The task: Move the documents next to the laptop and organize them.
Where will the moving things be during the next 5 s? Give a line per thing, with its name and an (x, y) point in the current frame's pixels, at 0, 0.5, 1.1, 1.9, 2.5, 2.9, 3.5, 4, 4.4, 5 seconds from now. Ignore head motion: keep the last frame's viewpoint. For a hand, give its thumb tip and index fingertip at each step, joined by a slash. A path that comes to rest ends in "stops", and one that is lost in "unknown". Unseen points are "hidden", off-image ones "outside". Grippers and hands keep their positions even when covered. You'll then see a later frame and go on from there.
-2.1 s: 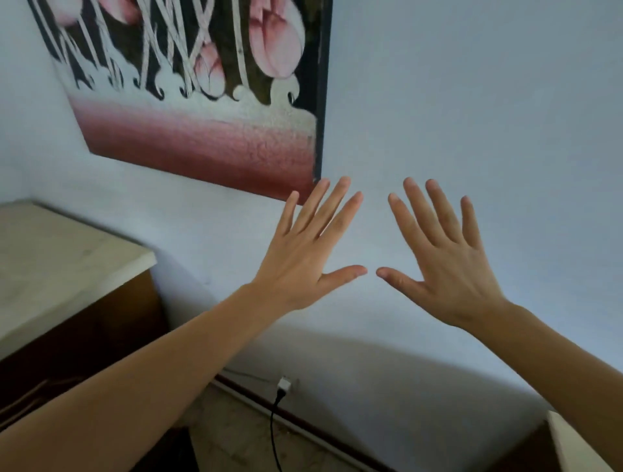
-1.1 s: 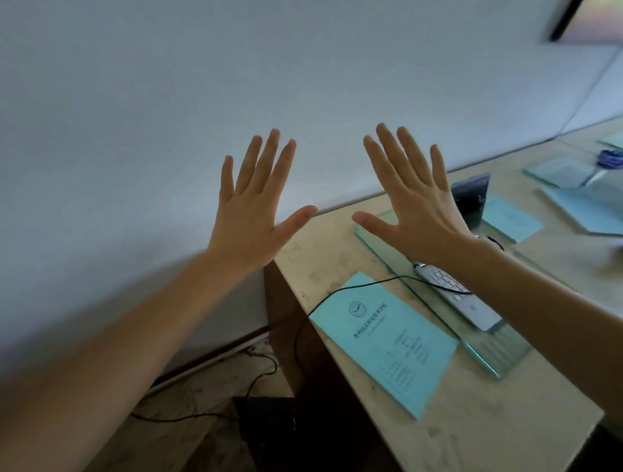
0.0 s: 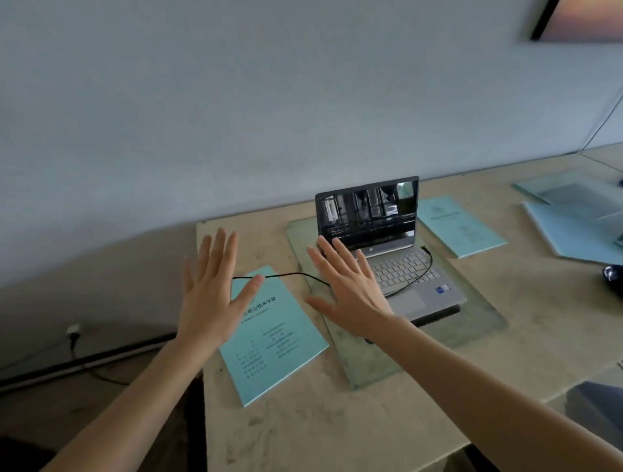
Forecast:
teal booklet: (270, 336) (270, 336) (268, 335) (275, 357) (270, 346) (363, 338) (538, 379) (545, 343) (532, 319) (513, 312)
left hand: (259, 276)/(228, 228) (224, 281)/(192, 252) (223, 309)/(197, 321) (248, 346)/(248, 339) (245, 332)/(253, 321) (351, 329)/(352, 320) (518, 356)/(521, 356) (540, 306)/(544, 313) (522, 287)/(528, 293) (503, 274)/(497, 283)
right hand: (304, 294)/(310, 243) (264, 295)/(263, 254) (268, 302)/(281, 284) (279, 326)/(288, 305) (284, 320)/(290, 335) (395, 322)/(396, 320) (598, 366)/(593, 356) (594, 321)/(589, 313) (568, 294)/(563, 287) (548, 287)/(541, 275)

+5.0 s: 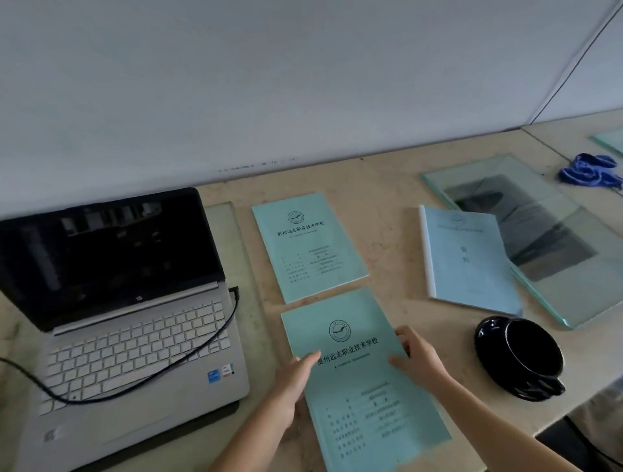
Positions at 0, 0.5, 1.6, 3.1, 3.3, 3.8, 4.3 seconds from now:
teal booklet: (360, 380) (360, 367) (335, 432) (335, 432) (335, 432) (335, 432) hidden
teal booklet: (309, 244) (309, 244) (310, 240) (352, 355) (354, 362) (354, 367) (353, 369)
left hand: (320, 353)/(320, 358) (302, 333)/(293, 338) (297, 242)/(288, 236) (308, 369)/(313, 362) (313, 374)/(300, 354) (312, 384)/(299, 364) (312, 392)/(302, 377)
right hand: (395, 361)/(391, 340) (380, 303)/(395, 309) (342, 231)/(341, 237) (402, 359)/(399, 354) (405, 364)/(403, 358) (409, 377)/(403, 350) (417, 373)/(400, 356)

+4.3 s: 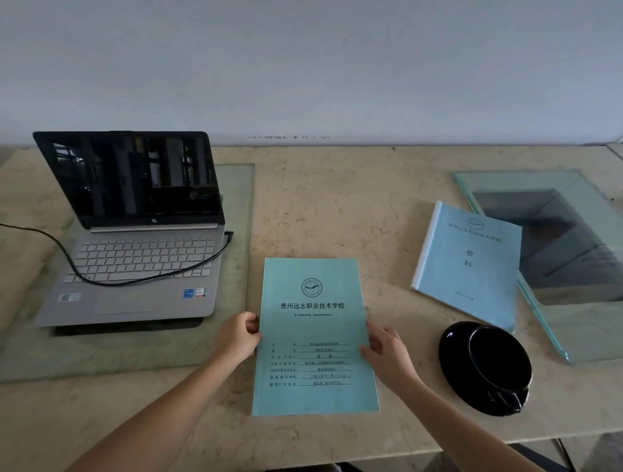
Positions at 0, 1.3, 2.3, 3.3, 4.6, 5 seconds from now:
teal booklet: (314, 334) (307, 357) (307, 357) (307, 357) hidden hidden
light blue booklet with white spine: (469, 263) (469, 263) (470, 265) (355, 256) (313, 337) (314, 337)
left hand: (262, 332)/(260, 319) (380, 251)/(366, 234) (440, 240)/(438, 234) (312, 255)/(311, 240) (267, 340)/(258, 318) (276, 322)/(263, 316)
right hand: (365, 349)/(354, 330) (436, 255)/(452, 246) (512, 281)/(504, 283) (404, 263)/(400, 248) (365, 336)/(367, 321) (352, 331)/(355, 322)

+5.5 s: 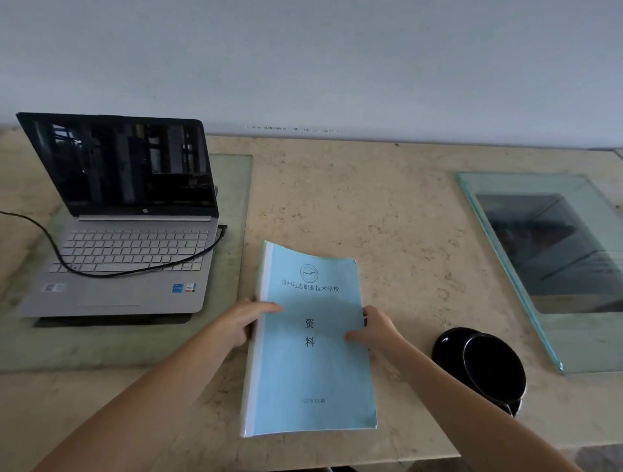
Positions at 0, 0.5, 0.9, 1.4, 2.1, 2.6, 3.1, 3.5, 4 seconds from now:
light blue booklet with white spine: (311, 338) (310, 318) (324, 242) (318, 226) (319, 226) (307, 195) (295, 175) stops
left hand: (282, 312)/(275, 308) (286, 298)/(292, 275) (282, 233)/(282, 205) (277, 221)/(277, 203) (275, 233)/(275, 214) (276, 186)/(274, 181) (266, 159)/(264, 160) stops
right hand: (344, 337)/(354, 321) (348, 314)/(345, 311) (361, 249)/(365, 239) (354, 229)/(358, 221) (360, 237)/(358, 223) (345, 189)/(336, 186) (324, 157)/(319, 160) stops

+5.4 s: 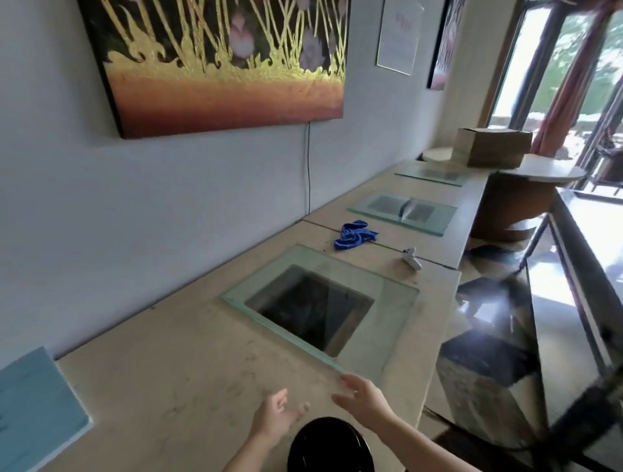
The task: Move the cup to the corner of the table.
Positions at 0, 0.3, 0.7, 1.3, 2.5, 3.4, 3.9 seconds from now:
black cup with saucer: (330, 449) (330, 449) outside outside outside hidden outside
left hand: (310, 407)/(285, 393) (318, 442)/(293, 428) (318, 455)/(304, 451) (305, 443)/(292, 449) unknown
right hand: (329, 399)/(338, 379) (338, 434)/(348, 413) (348, 449)/(352, 426) (334, 447)/(337, 438) unknown

